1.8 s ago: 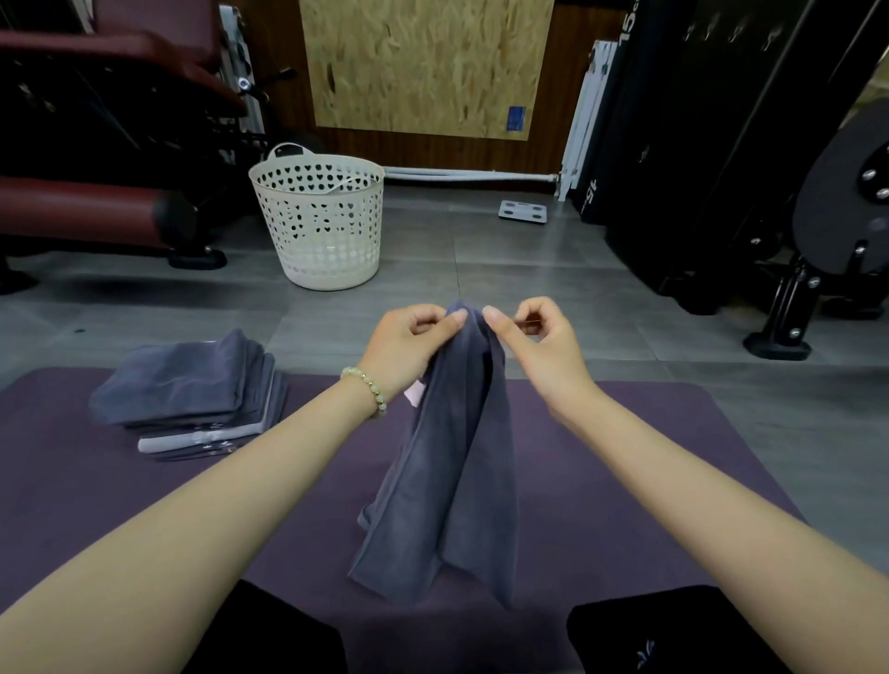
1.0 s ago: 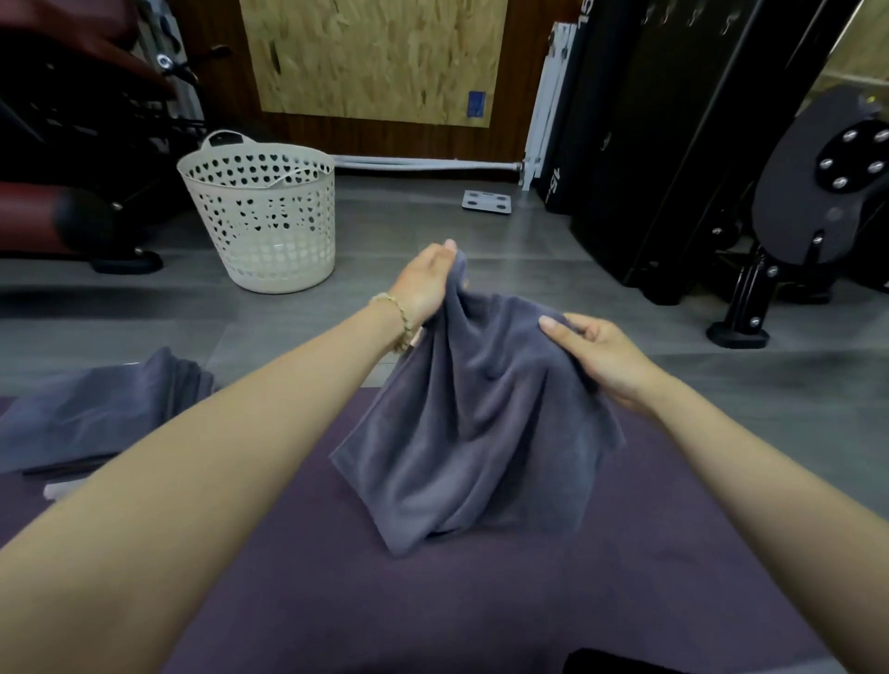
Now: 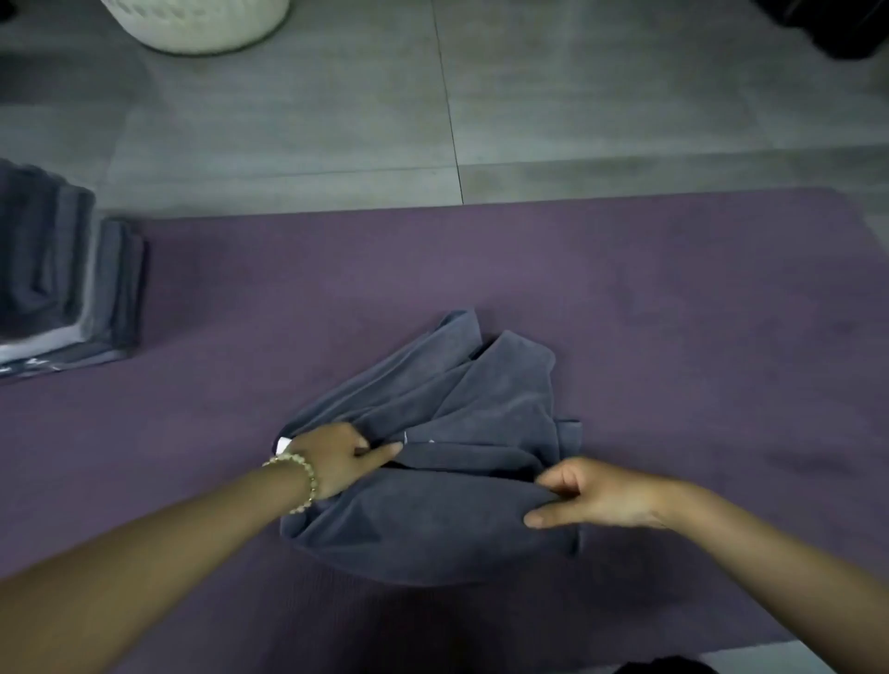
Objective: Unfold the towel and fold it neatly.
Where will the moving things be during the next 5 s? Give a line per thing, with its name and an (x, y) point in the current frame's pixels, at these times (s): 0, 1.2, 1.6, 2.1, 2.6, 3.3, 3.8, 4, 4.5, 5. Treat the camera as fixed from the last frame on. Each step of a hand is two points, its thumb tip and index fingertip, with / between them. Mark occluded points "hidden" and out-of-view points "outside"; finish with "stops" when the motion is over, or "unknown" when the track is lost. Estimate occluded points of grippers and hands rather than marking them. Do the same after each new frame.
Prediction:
gray towel with white logo: (442, 459) (453, 432) (450, 436) (460, 433) (456, 431) (545, 303) hidden hidden hidden hidden
left hand: (401, 443)/(352, 482) (412, 324)/(405, 334) (474, 361)/(433, 371) (471, 356)/(452, 345) (439, 359)/(427, 371) (534, 29)/(542, 154) unknown
right hand: (524, 525)/(530, 525) (533, 401)/(537, 398) (494, 379)/(507, 384) (510, 356)/(502, 358) (527, 369)/(521, 375) (563, 87)/(546, 69) unknown

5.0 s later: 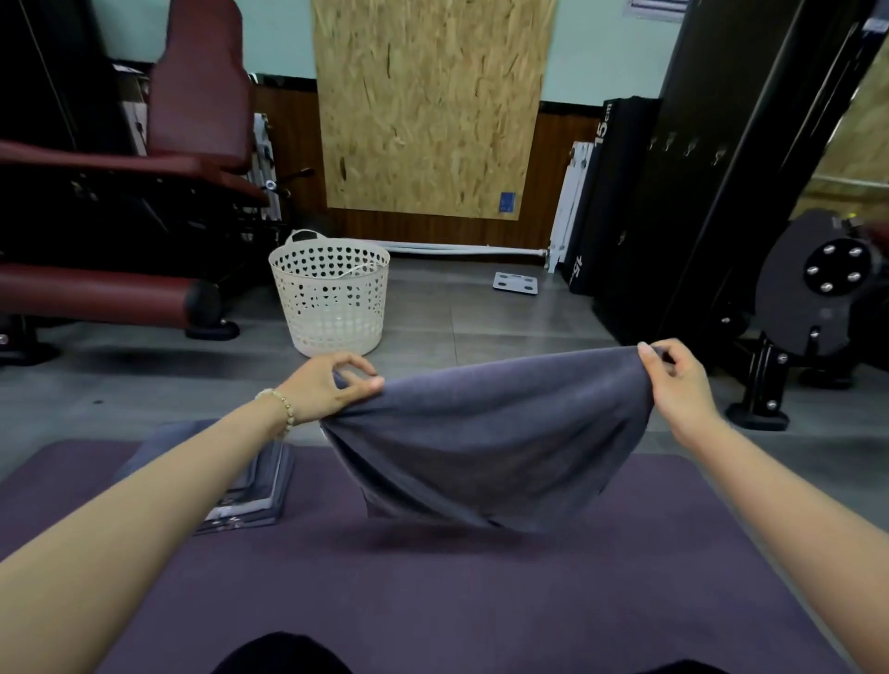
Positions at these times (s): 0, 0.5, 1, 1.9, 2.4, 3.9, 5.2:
gray towel with white logo: (489, 438) (465, 519) (470, 529) (463, 565) (463, 565) (465, 507) (458, 552)
left hand: (392, 383)/(375, 381) (378, 422)/(373, 434) (408, 433)/(402, 435) (405, 563)/(394, 562) (386, 589)/(374, 599) (402, 504)/(388, 513) (392, 488)/(388, 498)
right hand: (639, 342)/(638, 359) (605, 399)/(608, 414) (568, 438)/(573, 448) (538, 571)/(545, 573) (560, 618)/(563, 638) (526, 513)/(543, 528) (524, 517)/(526, 517)

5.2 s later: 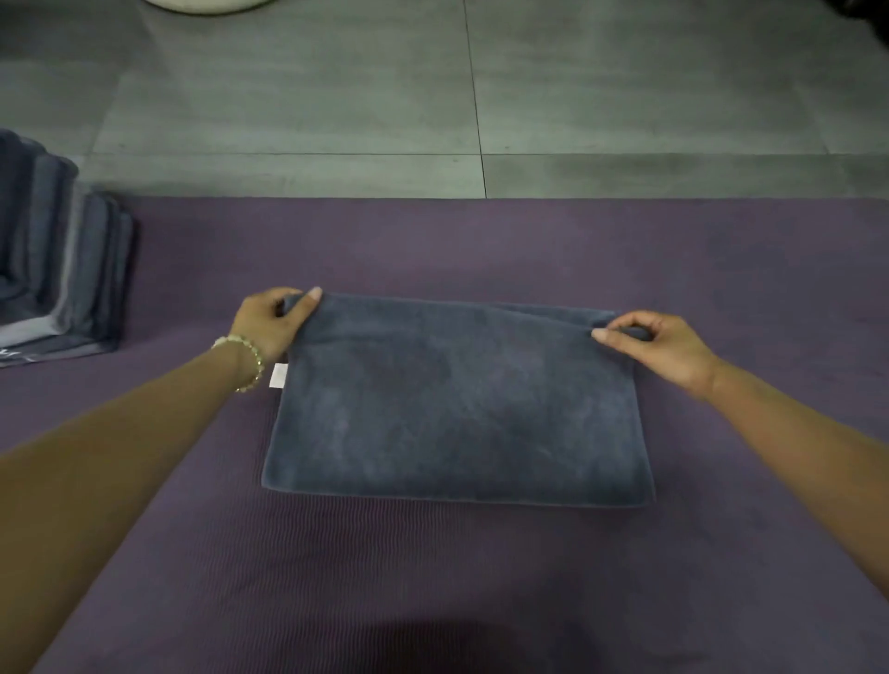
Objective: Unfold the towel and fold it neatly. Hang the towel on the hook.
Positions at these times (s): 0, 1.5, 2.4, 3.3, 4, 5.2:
gray towel with white logo: (461, 403) (460, 390) (535, 391) (563, 399) (625, 354) hidden
left hand: (321, 288)/(316, 306) (339, 362)/(331, 340) (509, 408)/(489, 347) (541, 442)/(508, 423) (518, 386)/(494, 375) unknown
right hand: (595, 337)/(600, 337) (473, 398)/(485, 348) (579, 369)/(583, 377) (608, 460)/(656, 479) (663, 349)/(670, 336) unknown

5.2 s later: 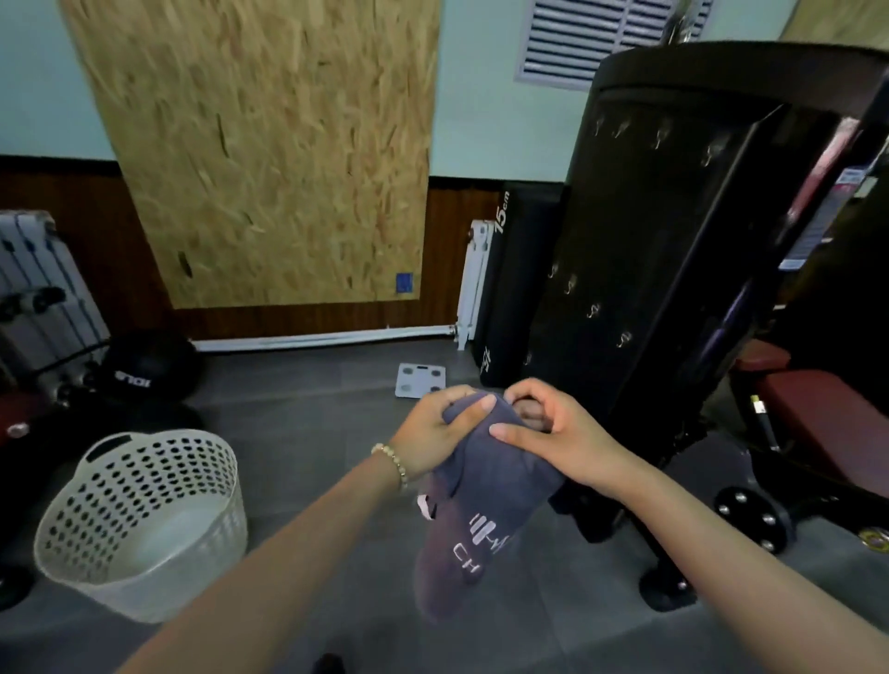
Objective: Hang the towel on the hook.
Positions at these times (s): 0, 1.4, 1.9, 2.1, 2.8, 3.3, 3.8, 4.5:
gray towel with white logo: (483, 493) (469, 160) (515, 125) (537, 124) (559, 148) (550, 149) (560, 158) (547, 183)
left hand: (491, 403)/(493, 422) (499, 137)/(502, 158) (545, 114)/(548, 109) (558, 114)/(566, 114) (577, 140)/(590, 139) (564, 155)/(580, 144) (561, 177)/(571, 175) (499, 285)/(539, 294)
right hand: (494, 431)/(497, 406) (499, 145)/(497, 153) (541, 122)/(543, 116) (565, 120)/(572, 116) (585, 141)/(601, 138) (573, 137)/(585, 138) (566, 155)/(587, 147) (504, 325)/(532, 329)

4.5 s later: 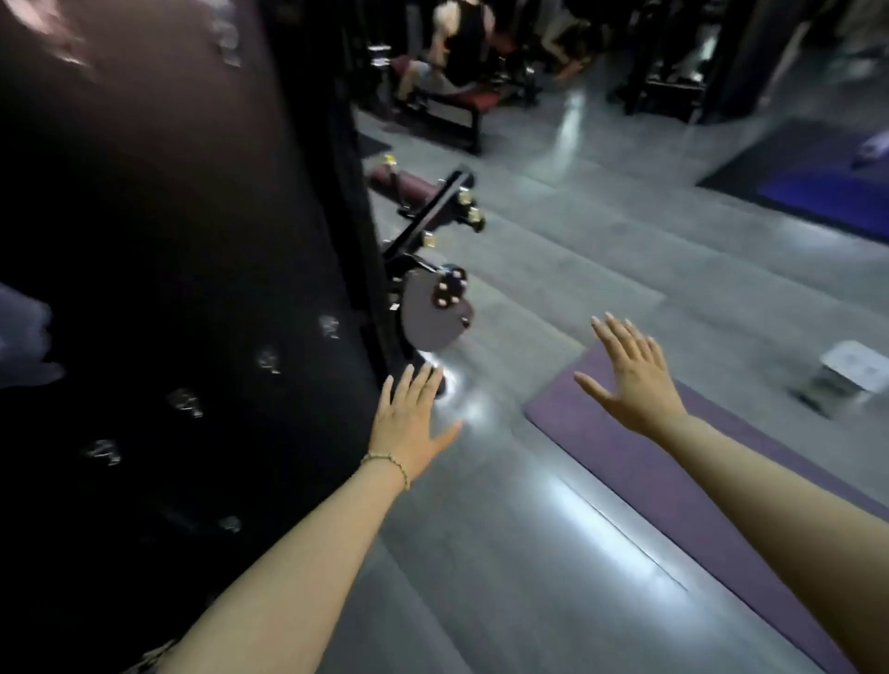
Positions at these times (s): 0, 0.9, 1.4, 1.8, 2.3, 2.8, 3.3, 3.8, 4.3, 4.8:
plain gray towel: hidden outside outside outside outside outside outside outside outside (620, 349)
left hand: (461, 416)/(438, 358) outside outside outside outside outside outside outside outside (579, 312)/(553, 313)
right hand: (573, 371)/(595, 320) outside outside outside outside outside outside outside outside (602, 294)/(578, 303)

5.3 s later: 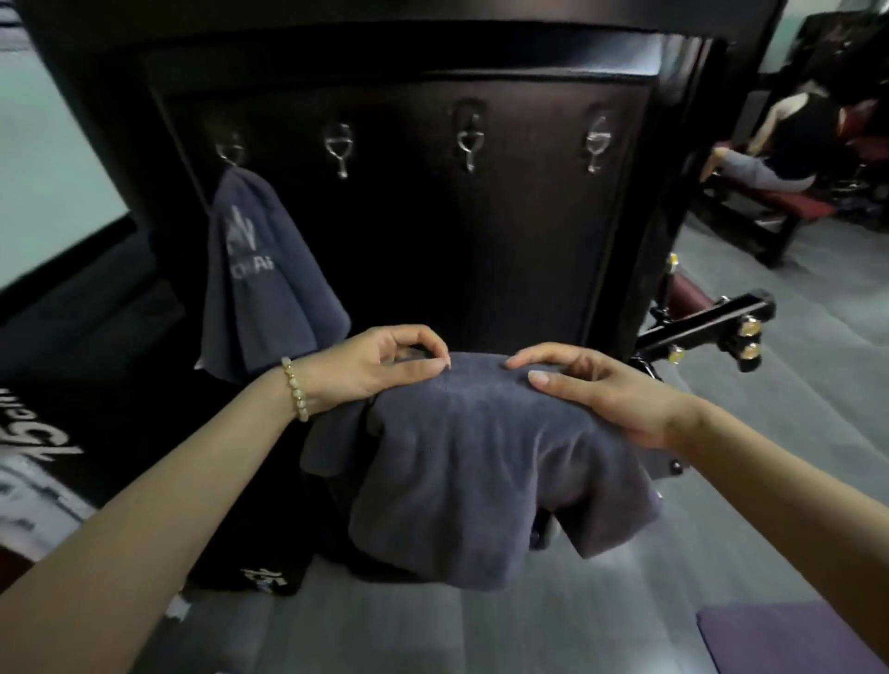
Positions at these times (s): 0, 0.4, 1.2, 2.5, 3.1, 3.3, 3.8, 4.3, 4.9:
plain gray towel: (479, 459) (331, 299) (331, 289) (356, 283) (360, 289) (374, 303) hidden hidden hidden
left hand: (443, 370)/(447, 372) (296, 216)/(310, 201) (350, 221)/(327, 197) (376, 346)/(325, 276) (371, 391)/(322, 344) (376, 456)/(339, 415) outside unknown
right hand: (534, 382)/(507, 373) (374, 225)/(362, 214) (350, 178)/(359, 172) (339, 272)/(370, 223) (359, 307)/(400, 244) (440, 384)/(464, 326) outside unknown

